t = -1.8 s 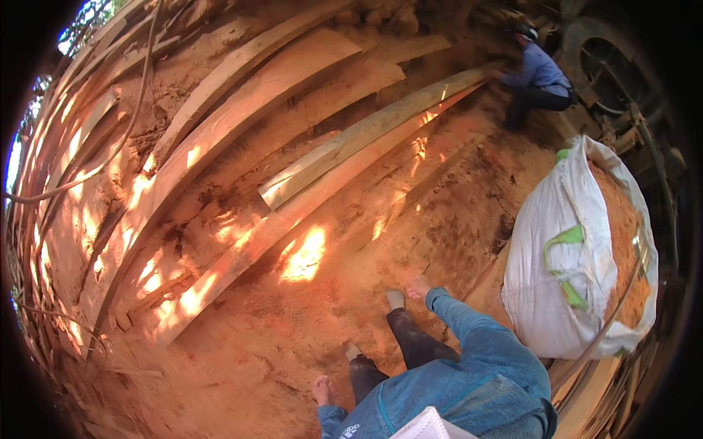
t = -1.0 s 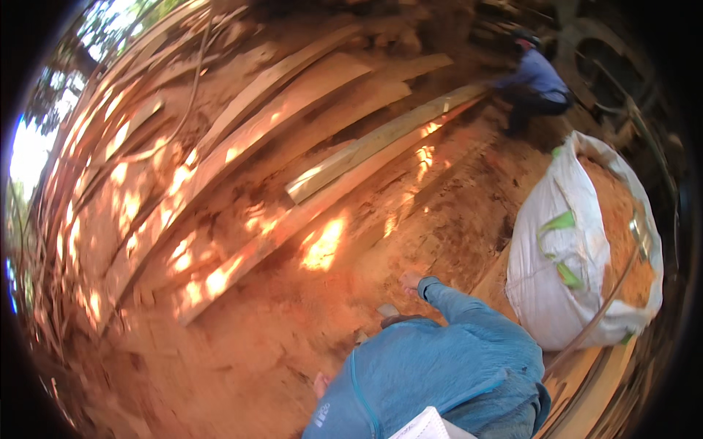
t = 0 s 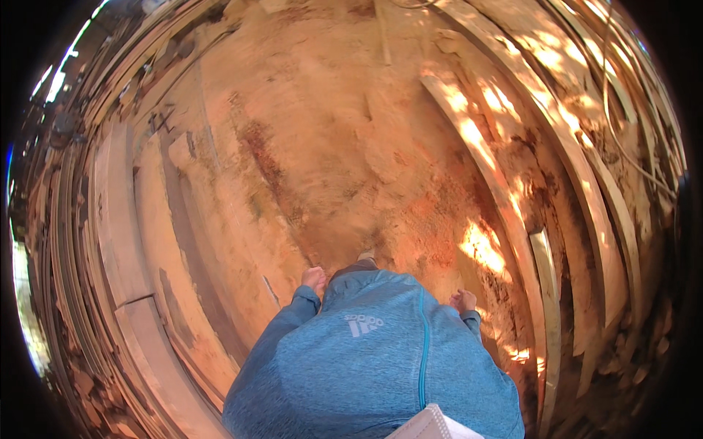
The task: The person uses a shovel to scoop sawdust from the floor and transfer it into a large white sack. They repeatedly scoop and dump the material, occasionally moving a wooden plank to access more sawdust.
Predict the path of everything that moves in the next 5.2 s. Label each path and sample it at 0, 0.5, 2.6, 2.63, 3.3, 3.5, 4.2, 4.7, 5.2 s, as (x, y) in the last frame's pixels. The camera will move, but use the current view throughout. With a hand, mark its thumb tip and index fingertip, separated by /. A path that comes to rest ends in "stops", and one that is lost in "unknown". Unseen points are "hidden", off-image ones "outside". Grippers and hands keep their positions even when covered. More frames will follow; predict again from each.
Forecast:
left hand: (322, 268)/(323, 267) (290, 250)/(290, 248) (221, 83)/(222, 86) (220, 84)/(221, 87) (203, 56)/(204, 57) (204, 50)/(205, 52) (200, 57)/(201, 60) (181, 53)/(181, 55) (192, 68)/(192, 69)
right hand: (461, 289)/(458, 290) (419, 243)/(420, 243) (285, 25)/(286, 29) (284, 26)/(286, 30) (269, 28)/(270, 31) (261, 21)/(262, 24) (230, 17)/(230, 18) (205, 9)/(205, 11) (227, 17)/(229, 20)

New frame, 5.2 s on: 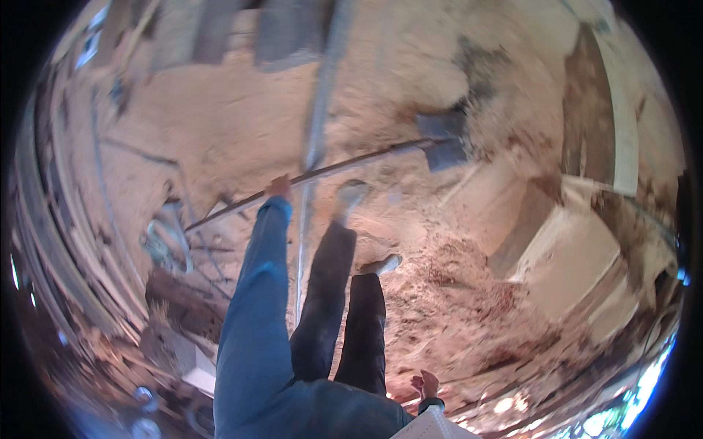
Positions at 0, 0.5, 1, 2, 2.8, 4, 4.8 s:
long-handled metal shovel: (335, 168) (348, 170) (371, 231) (424, 361) (427, 347) (420, 336) (408, 357)
left hand: (288, 192)/(286, 176) (298, 203)/(291, 192) (299, 297)/(285, 288) outside outside (338, 389)/(353, 376) (294, 420)/(294, 415)
right hand: (425, 372)/(420, 369) (382, 382)/(377, 379) (396, 334)/(386, 329) (413, 322)/(405, 329) (422, 303)/(413, 307) (434, 302)/(427, 300) (443, 311)/(434, 308)

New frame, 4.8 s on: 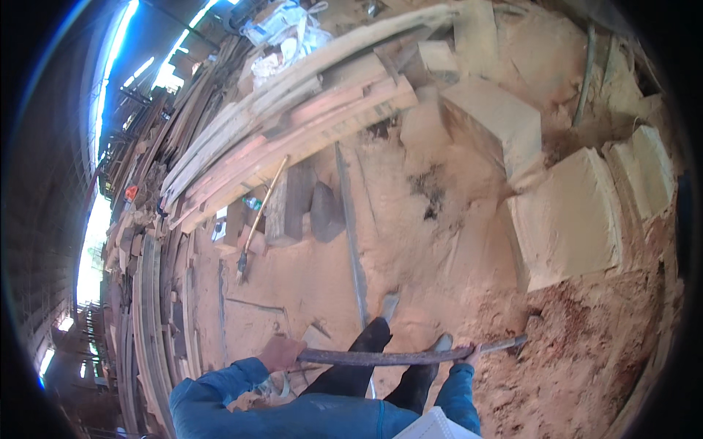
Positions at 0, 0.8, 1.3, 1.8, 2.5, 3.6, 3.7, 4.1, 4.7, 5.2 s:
long-handled metal shovel: (423, 358) (425, 349) (384, 321) (329, 247) (294, 143) (261, 75) (258, 72) (237, 68) (254, 63) (272, 58)
left hand: (299, 364)/(299, 351) (285, 336)/(285, 329) (265, 291)/(269, 283) (230, 237)/(232, 229) (211, 162)/(212, 159) (201, 126)/(201, 125) (199, 127)/(199, 126) (191, 125)/(190, 125) (247, 89)/(249, 91) (241, 149)/(241, 146)
right hand: (483, 344)/(473, 344) (459, 338)/(454, 344) (446, 322)/(441, 329) (424, 249)/(421, 256) (378, 138)/(374, 141) (316, 55)/(311, 57) (308, 53)/(303, 55) (268, 53)/(268, 53) (264, 65)/(266, 66) (268, 52)/(270, 54)

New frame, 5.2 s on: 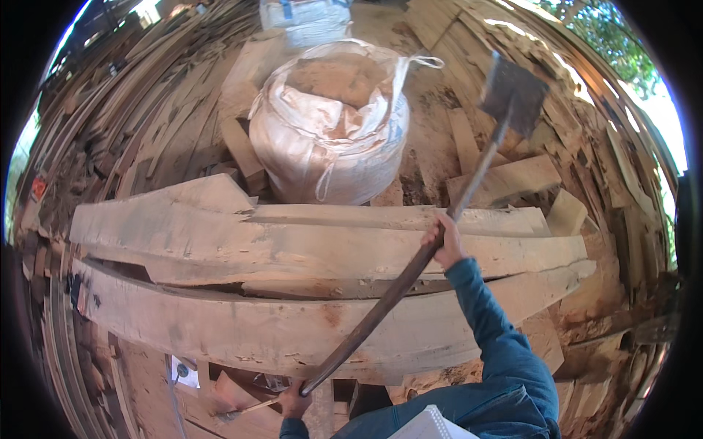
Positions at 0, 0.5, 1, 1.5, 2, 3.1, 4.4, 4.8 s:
long-handled metal shovel: (437, 237) (496, 381) outside (483, 436) (468, 400) (437, 414) (442, 417) (443, 419)
left hand: (308, 390)/(305, 382) (276, 387)/(277, 378) (461, 402)/(467, 403) (530, 392)/(534, 394) (455, 424)/(460, 410) outside outside outside
right hand: (439, 213)/(440, 225) (498, 381)/(493, 388) (479, 434)/(475, 436) (460, 419)/(461, 421) (446, 382)/(446, 383) (423, 409)/(422, 411) (436, 411)/(434, 412) (440, 412)/(440, 414)

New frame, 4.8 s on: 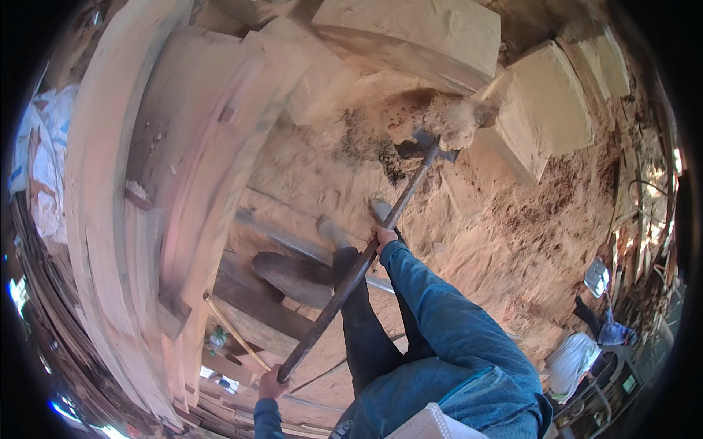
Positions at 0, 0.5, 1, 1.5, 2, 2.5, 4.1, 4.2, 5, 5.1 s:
long-handled metal shovel: (379, 239) (395, 278) (414, 270) (390, 259) (471, 193) (496, 143) (462, 236) (462, 239) (495, 170) (491, 177)
left hand: (290, 379)/(283, 367) (289, 416)/(281, 408) (280, 420)/(273, 414) (249, 405)/(238, 397) (312, 378)/(299, 366) (430, 318)/(417, 326) (324, 416)/(331, 424) (322, 422)/(329, 430) (413, 351)/(402, 353) (410, 368)/(398, 364)
right hand: (372, 227)/(374, 230) (390, 257)/(394, 257) (396, 253)/(400, 256) (371, 257)/(373, 255) (458, 166)/(459, 167) (473, 115)/(484, 122) (428, 209)/(447, 211) (426, 219)/(445, 219) (475, 121)/(475, 128) (466, 133)/(466, 140)

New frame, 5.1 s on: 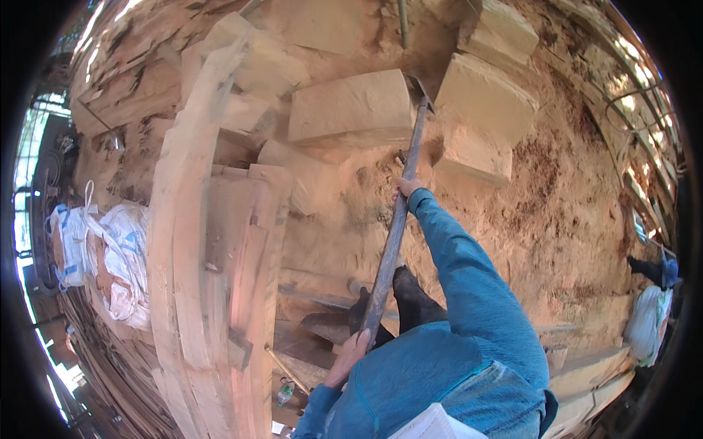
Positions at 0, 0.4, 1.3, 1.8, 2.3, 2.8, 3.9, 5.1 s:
long-handled metal shovel: (402, 203) (397, 242) (352, 214) (360, 275) (408, 263) (410, 232) (405, 272) (393, 287)
left hand: (367, 331)/(373, 339) (344, 388)/(343, 387) (354, 396)/(343, 387) (347, 438)/(338, 433) (335, 405)/(328, 396) (349, 393)/(343, 387) (288, 395)/(287, 380) (253, 355)/(264, 340)
right hand: (396, 180)/(399, 185) (389, 232)/(392, 237) (345, 194)/(346, 196) (351, 286)/(351, 292) (403, 251)/(401, 257) (401, 230)/(412, 227) (393, 269)/(393, 270) (387, 269)/(386, 271)

